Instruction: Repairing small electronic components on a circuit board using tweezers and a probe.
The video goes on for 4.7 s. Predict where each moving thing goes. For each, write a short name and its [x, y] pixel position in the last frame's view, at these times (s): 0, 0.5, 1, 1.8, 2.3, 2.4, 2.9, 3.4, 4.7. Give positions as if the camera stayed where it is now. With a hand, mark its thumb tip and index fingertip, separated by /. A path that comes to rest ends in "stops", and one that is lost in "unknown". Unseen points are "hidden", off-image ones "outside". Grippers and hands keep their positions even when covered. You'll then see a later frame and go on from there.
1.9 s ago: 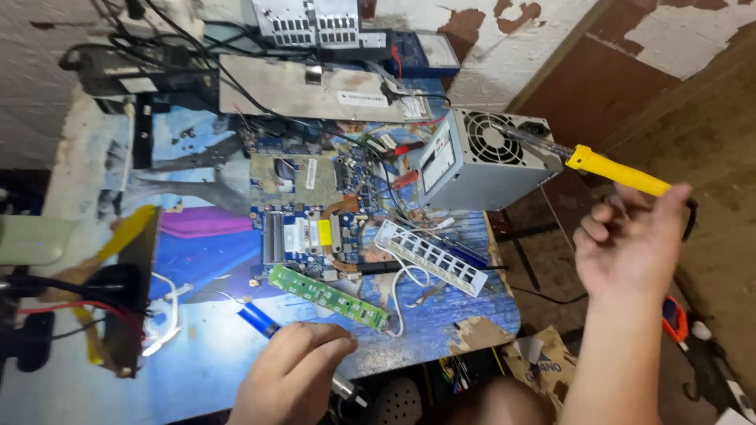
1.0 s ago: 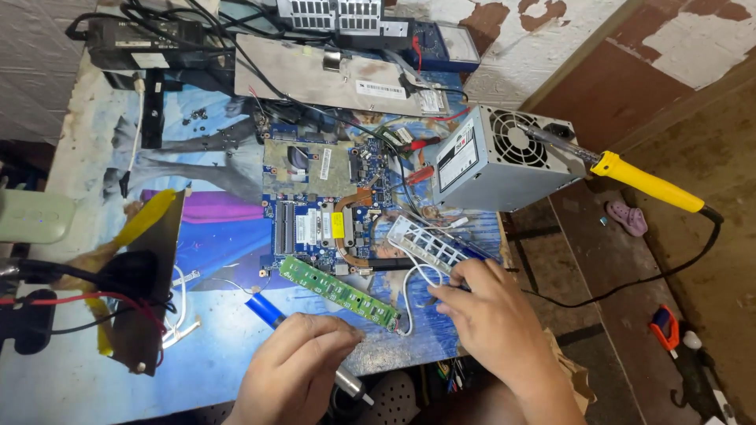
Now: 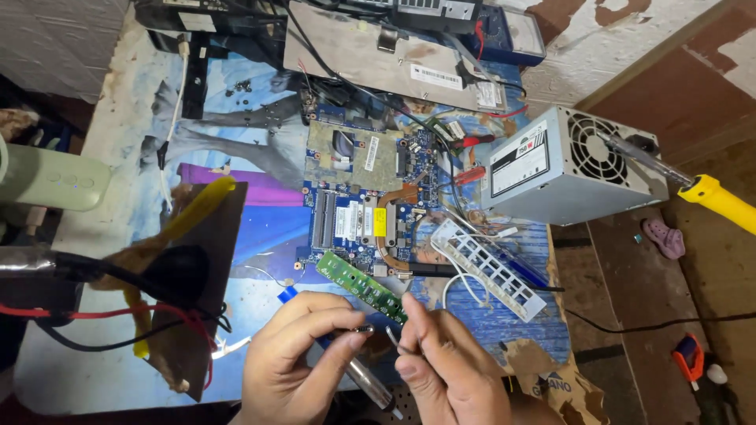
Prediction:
metal tweezers: [402, 349] [406, 336] [419, 346] [444, 347] [421, 352] [418, 356] [419, 379] [417, 391] [436, 386]
left hand: [357, 334]/[362, 319] [349, 327]/[360, 316] [347, 324]/[356, 311] [369, 335]/[377, 346] [367, 340]/[372, 325] [382, 354]/[383, 328] [391, 371]/[419, 356] [415, 374]/[429, 352] [417, 402]/[434, 391]
right hand: [405, 357]/[415, 293] [415, 346]/[406, 329] [418, 348]/[418, 317] [426, 343]/[429, 323] [412, 357]/[416, 333] [416, 364]/[415, 339] [432, 396]/[414, 364] [428, 399]/[414, 395] [449, 413]/[442, 409]

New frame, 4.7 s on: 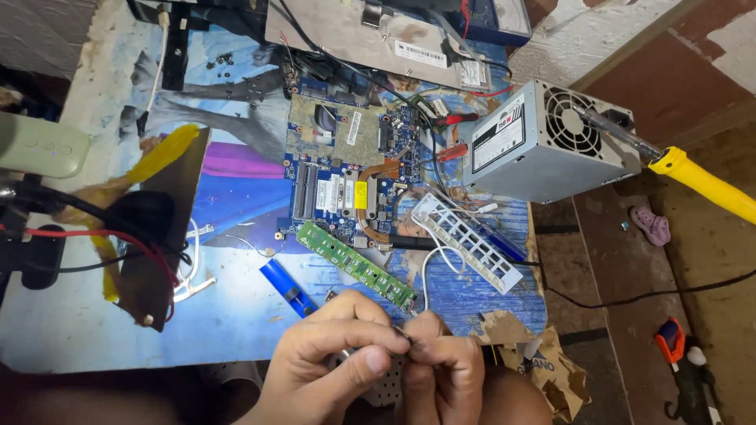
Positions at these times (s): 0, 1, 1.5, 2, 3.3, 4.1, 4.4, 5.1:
metal tweezers: [406, 340] [407, 359] [396, 360] [390, 354] hidden hidden [417, 345] [423, 349]
left hand: [387, 354]/[405, 345] [391, 372]/[407, 313] [392, 366]/[411, 343] [389, 363]/[399, 347] [373, 354]/[375, 367] [367, 371]/[373, 379] [390, 359]/[406, 314] [369, 329]/[374, 323]
right hand: [417, 362]/[412, 361] [409, 372]/[408, 354] [390, 366]/[400, 358] [389, 363]/[392, 352] [382, 366]/[388, 349] [394, 370]/[398, 355] [415, 358]/[422, 357] [405, 354]/[402, 337]

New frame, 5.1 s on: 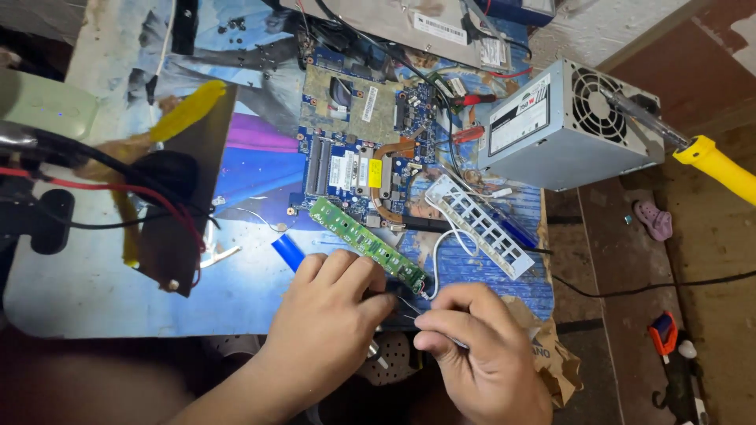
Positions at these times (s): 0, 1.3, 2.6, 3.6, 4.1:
metal tweezers: [439, 331] [426, 347] [464, 333] [387, 309] [381, 307]
blue and silver desoldering pump: [326, 299] [302, 301] [326, 304] stops
left hand: [382, 308]/[386, 303] [397, 336]/[375, 314] [416, 375]/[391, 300] [386, 303]/[395, 294] [388, 303]/[382, 309]
right hand: [422, 334]/[419, 317] [412, 332]/[408, 328] [445, 337]/[438, 319] [405, 316]/[387, 306] [395, 312]/[375, 304]

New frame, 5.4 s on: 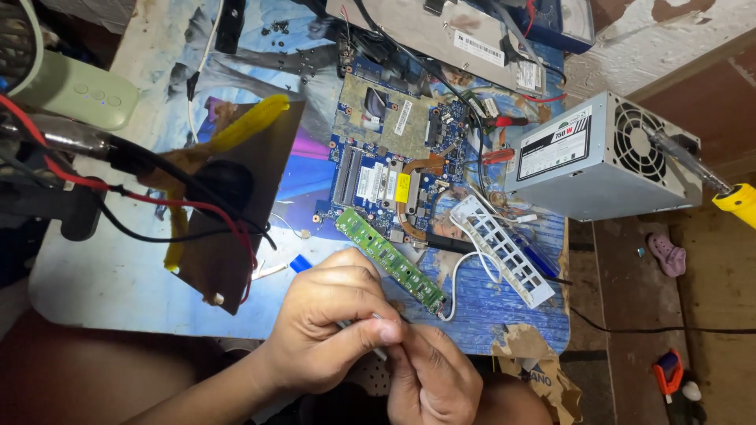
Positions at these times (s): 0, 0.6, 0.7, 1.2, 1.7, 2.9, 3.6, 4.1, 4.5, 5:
metal tweezers: hidden [480, 327] [473, 333] [454, 326] hidden [452, 311] [472, 365] [469, 359] [508, 348] [446, 347]
small metal USB connector: hidden hidden [370, 288] [370, 288] hidden [384, 315] [399, 308] [402, 314] [348, 280] [346, 272]
left hand: [395, 325]/[399, 332] [374, 279]/[387, 257] [358, 277]/[382, 266] [366, 304]/[376, 278] [359, 301]/[375, 281] [378, 324]/[393, 310] [394, 314]/[414, 304] [390, 319]/[413, 300] [336, 287]/[353, 267] [342, 278]/[354, 266]
right hand: [394, 342]/[390, 322] [478, 343]/[494, 308] [470, 346]/[482, 322] [455, 345]/[458, 311] [349, 383]/[397, 339] [451, 329]/[486, 267] [481, 347]/[457, 327] [486, 370]/[470, 344] [478, 351]/[494, 318] [417, 341]/[419, 321]

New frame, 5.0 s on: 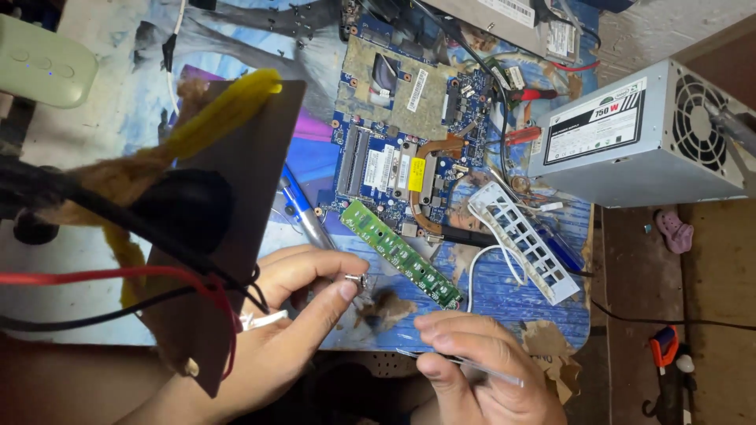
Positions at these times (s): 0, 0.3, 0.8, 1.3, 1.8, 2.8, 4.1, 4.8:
metal tweezers: [470, 365] [427, 344] [379, 334] [369, 323] [424, 346] [444, 362] [445, 376] [449, 395]
small metal USB connector: [354, 281] [348, 278] [330, 278] [342, 288] [357, 311] [378, 319] [385, 329] [394, 343]
left hand: [351, 286]/[364, 271] [340, 280]/[349, 268] [327, 284]/[335, 271] [336, 290]/[349, 281] [349, 311]/[370, 306] [377, 329]/[387, 310] [383, 334]/[394, 324] [383, 344]/[401, 326]
right hand: [436, 356]/[438, 333] [411, 320]/[399, 308] [368, 296]/[372, 274] [375, 301]/[372, 283] [410, 312]/[402, 318] [417, 328]/[407, 327] [416, 335]/[437, 319] [426, 357]/[456, 333]

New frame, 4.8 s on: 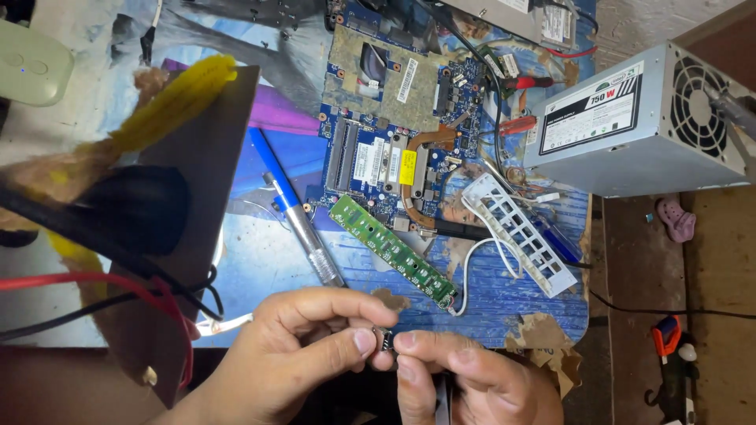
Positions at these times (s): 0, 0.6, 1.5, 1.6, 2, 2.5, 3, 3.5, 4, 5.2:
metal tweezers: [441, 392] [449, 399] [443, 401] [442, 402] hidden hidden hidden [440, 402] [441, 419] [389, 395]
small metal USB connector: [384, 340] [391, 342] [388, 343] [388, 342] [384, 354] [388, 353] [388, 353] [387, 345] [382, 333] [358, 296]
left hand: [372, 341]/[391, 322] [380, 345]/[411, 334] [377, 343]/[397, 328] [378, 351]/[401, 327] [374, 359]/[401, 341] [375, 346]/[403, 339] [373, 343]/[403, 341] [377, 345]/[401, 332] [374, 335]/[394, 322] [352, 301]/[367, 282]
right hand: [418, 353]/[447, 329] [419, 374]/[473, 360] [416, 378]/[456, 381] [418, 369]/[433, 376] [402, 375]/[414, 361] [413, 402]/[422, 345] [412, 391]/[420, 345] [430, 415]/[481, 387] [406, 368]/[461, 382] [375, 330]/[370, 308]

